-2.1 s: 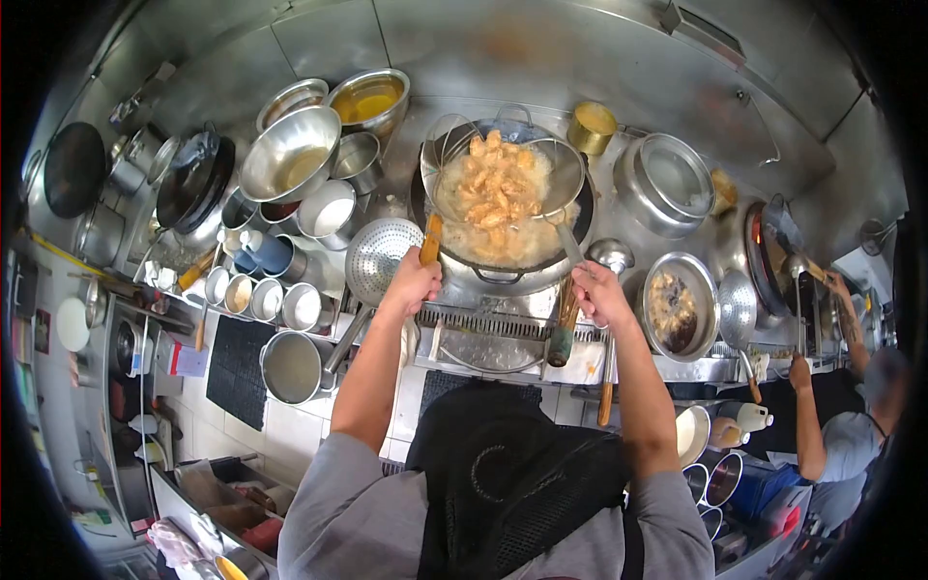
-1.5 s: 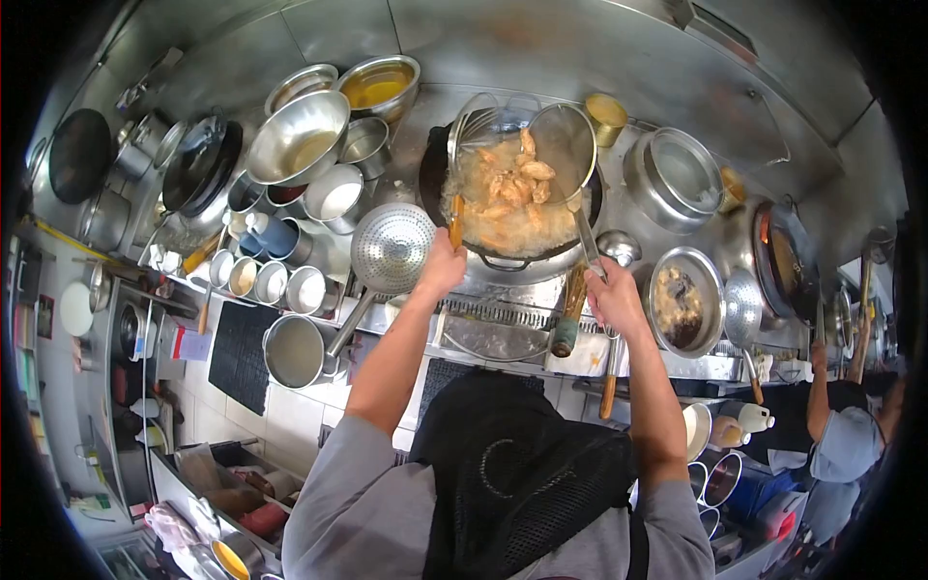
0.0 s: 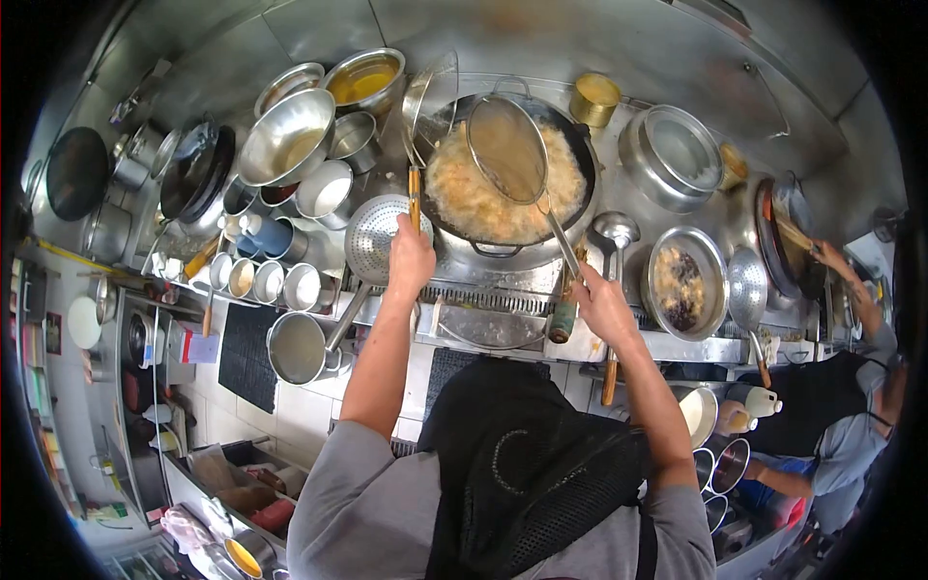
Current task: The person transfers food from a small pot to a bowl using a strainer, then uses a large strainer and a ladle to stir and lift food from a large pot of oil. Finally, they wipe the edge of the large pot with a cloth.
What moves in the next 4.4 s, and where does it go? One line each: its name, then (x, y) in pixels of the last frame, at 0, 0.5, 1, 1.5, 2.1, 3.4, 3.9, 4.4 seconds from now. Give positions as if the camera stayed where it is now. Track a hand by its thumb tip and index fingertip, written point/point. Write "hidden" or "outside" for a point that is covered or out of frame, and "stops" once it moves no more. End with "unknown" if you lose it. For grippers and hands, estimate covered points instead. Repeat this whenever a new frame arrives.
wire spider strainer with wooden handle: (429, 110) (459, 145) (438, 134) (446, 138) (450, 135) (452, 140) (436, 129) (449, 148)
fine mesh strainer with metal handle: (508, 151) (516, 136) (583, 120) (569, 146) (542, 124) (510, 193) (570, 139) (582, 147)
left hand: (421, 231)/(410, 221) (425, 253)/(416, 240) (416, 241)/(407, 230) (438, 234)/(432, 230) (431, 244)/(426, 238) (419, 270)/(406, 256) (413, 240)/(402, 227) (436, 246)/(431, 245)
right hand: (578, 281)/(580, 262) (580, 271)/(583, 252) (620, 259)/(626, 244) (587, 249)/(587, 248) (587, 241)/(589, 234) (603, 327)/(602, 307) (616, 286)/(619, 268) (588, 258)/(588, 256)

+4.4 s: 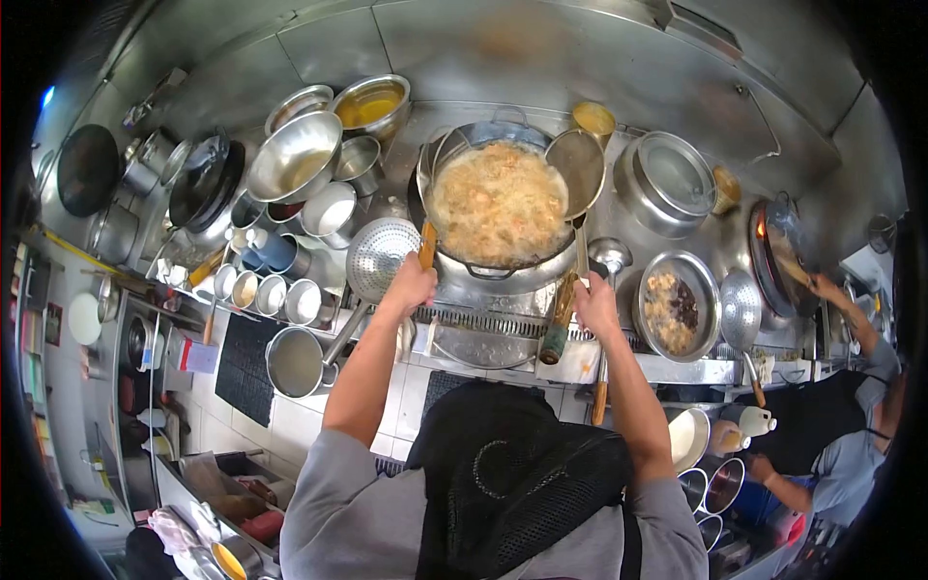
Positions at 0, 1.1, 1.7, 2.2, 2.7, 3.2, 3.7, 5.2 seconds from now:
wire spider strainer with wooden handle: (447, 174) (473, 175) (483, 173) (478, 174) (460, 165) (469, 140) (458, 167) (484, 151)
fine mesh strainer with metal handle: (573, 174) (545, 146) (568, 182) (570, 198) (524, 198) (590, 181) (552, 167) (542, 184)
left hand: (432, 267)/(427, 266) (435, 292)/(423, 279) (443, 283)/(433, 268) (428, 289)/(418, 277) (407, 278)/(400, 263) (412, 229)/(410, 215) (400, 253)/(396, 238) (435, 251)/(426, 236)
right hand: (577, 281)/(578, 279) (603, 276)/(607, 259) (597, 337)/(598, 325) (596, 346)/(602, 336) (565, 332)/(564, 322) (606, 330)/(615, 317) (581, 273)/(580, 269) (632, 297)/(627, 267)

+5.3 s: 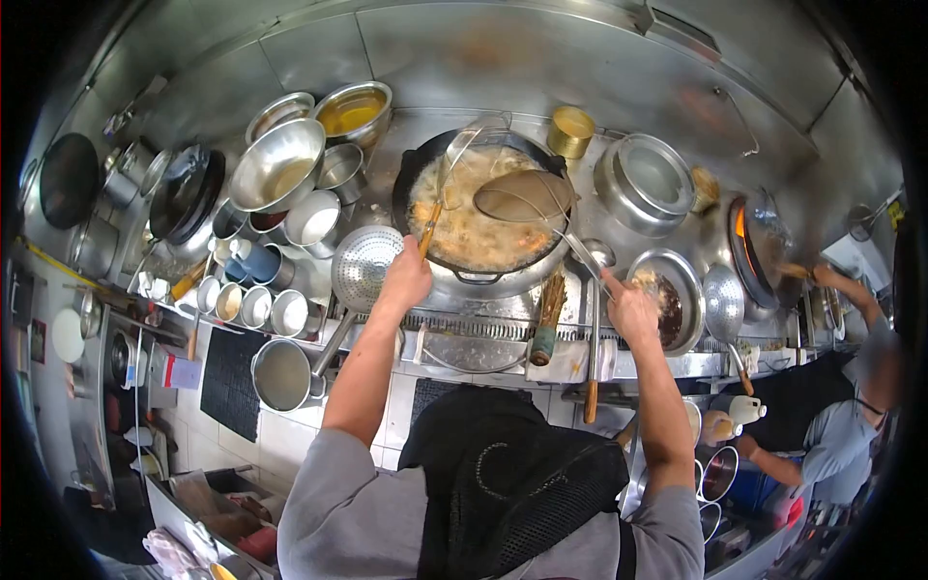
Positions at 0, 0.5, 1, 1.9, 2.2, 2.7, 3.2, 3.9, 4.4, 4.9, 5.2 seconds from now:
wire spider strainer with wooden handle: (468, 159) (459, 154) (420, 148) (667, 306) stops
fine mesh strainer with metal handle: (523, 197) (542, 217) (516, 191) (676, 305) stops
left hand: (423, 257)/(415, 242) (413, 254)/(404, 239) (408, 279)/(400, 274) (630, 381)/(627, 382) (538, 315)/(542, 323) (472, 264)/(484, 269) (481, 264)/(490, 274) (492, 264)/(500, 272) (489, 263)/(495, 272) (413, 372)/(407, 373) (374, 324)/(352, 323)
right hand: (615, 296)/(606, 269) (641, 329)/(633, 294) (607, 311)/(603, 286) (646, 401)/(640, 399) (637, 399)/(628, 396) (639, 403)/(650, 393) (646, 402)/(658, 390) (647, 402)/(658, 388) (654, 411)/(667, 398) (646, 410)/(658, 394) (636, 409)/(650, 390)

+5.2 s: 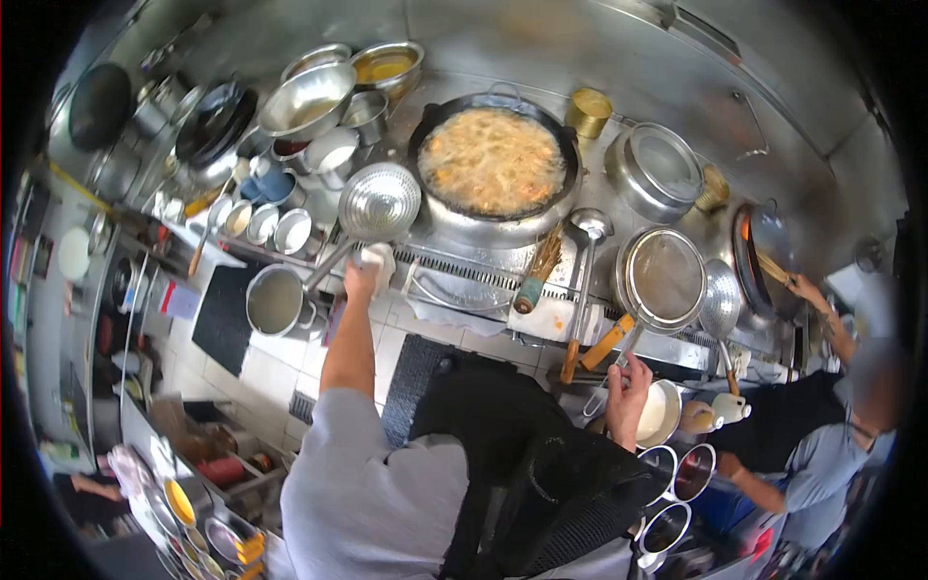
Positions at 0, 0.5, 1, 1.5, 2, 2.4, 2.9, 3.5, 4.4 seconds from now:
white cloth: (377, 267) (426, 253) (485, 225) (478, 224) (476, 227) (475, 225) (476, 225) (404, 241) (389, 267)
left hand: (371, 254)/(351, 252) (408, 235)/(424, 233) (479, 209)/(484, 217) (471, 202)/(477, 209) (469, 209)/(471, 216) (468, 205)/(472, 216) (470, 207)/(474, 216) (407, 229)/(410, 228) (583, 333)/(579, 319)
right hand: (613, 366)/(629, 350) (616, 365)/(632, 350) (603, 369)/(619, 355) (603, 365)/(617, 349) (603, 367)/(618, 354) (603, 357)/(617, 342) (604, 360)/(618, 346) (611, 363)/(625, 349) (612, 360)/(607, 364)

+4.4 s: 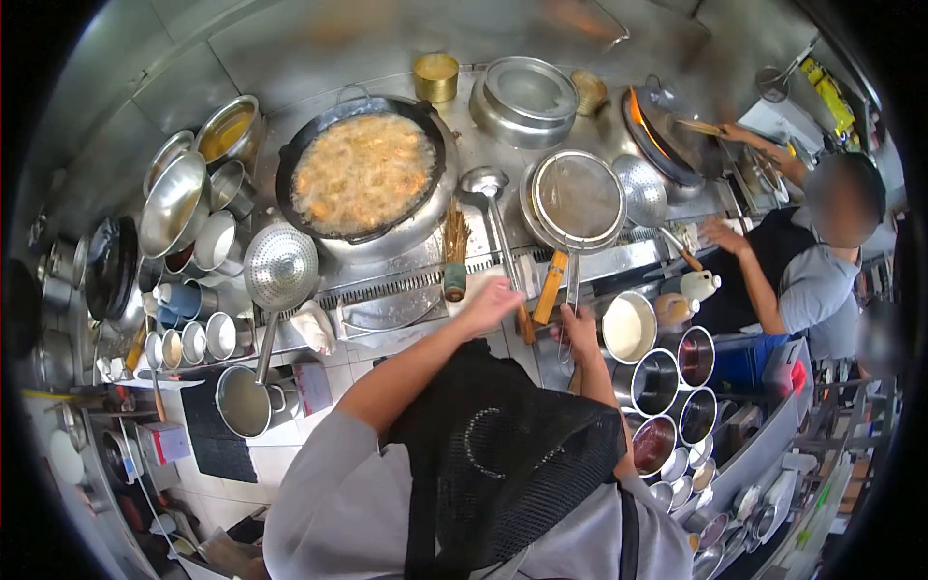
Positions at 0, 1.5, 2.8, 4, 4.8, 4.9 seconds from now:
wire spider strainer with wooden handle: (571, 204) (312, 156) (284, 159) (323, 151) (265, 162) (263, 155)
fine mesh strainer with metal handle: (577, 199) (375, 115) (334, 159) (399, 124) (350, 135) (348, 146)
left hand: (521, 293)/(512, 280) (313, 258)/(305, 239) (299, 266)/(280, 240) (303, 250)/(297, 224) (283, 271)/(265, 247) (283, 270)/(262, 247)
right hand: (563, 302)/(561, 306) (422, 195)/(430, 188) (442, 250)/(439, 233) (428, 203)/(433, 199) (444, 228)/(446, 212) (445, 232)/(445, 218)

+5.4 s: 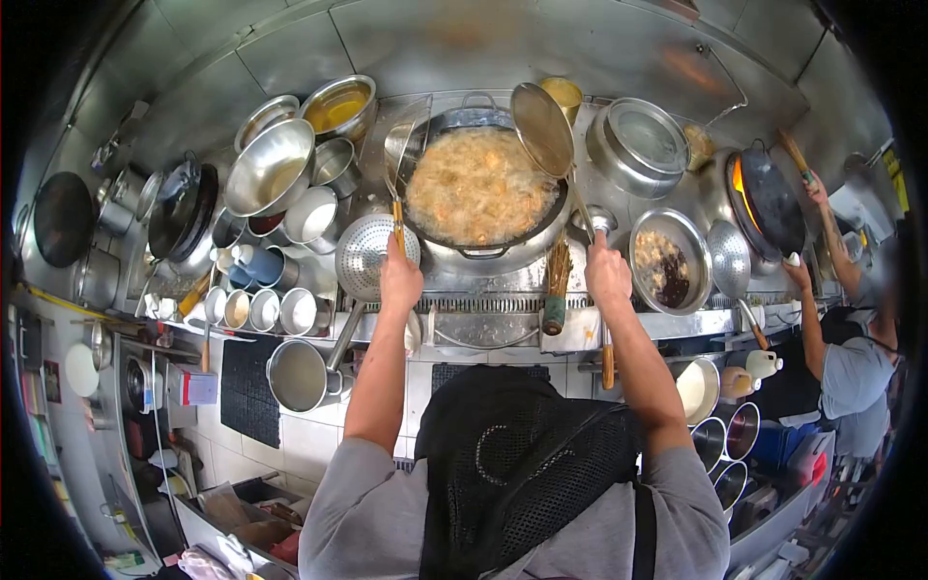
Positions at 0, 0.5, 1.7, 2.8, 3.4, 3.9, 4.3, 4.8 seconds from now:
wire spider strainer with wooden handle: (407, 148) (437, 161) (445, 149) (421, 153) (435, 152) (408, 161) (431, 148) (390, 156)
fine mesh strainer with metal handle: (542, 130) (531, 151) (490, 194) (528, 145) (493, 128) (487, 147) (484, 153) (458, 182)
left hand: (407, 258)/(388, 229) (441, 250)/(436, 239) (406, 239)/(399, 208) (418, 247)/(407, 225) (427, 245)/(417, 221) (419, 268)/(404, 241) (421, 249)/(410, 221) (399, 272)/(379, 245)
right hand: (598, 253)/(600, 237) (547, 244)/(551, 244) (615, 285)/(612, 265) (572, 230)/(576, 227) (558, 225)/(563, 213) (564, 259)/(569, 240) (574, 272)/(578, 250) (571, 288)/(573, 265)

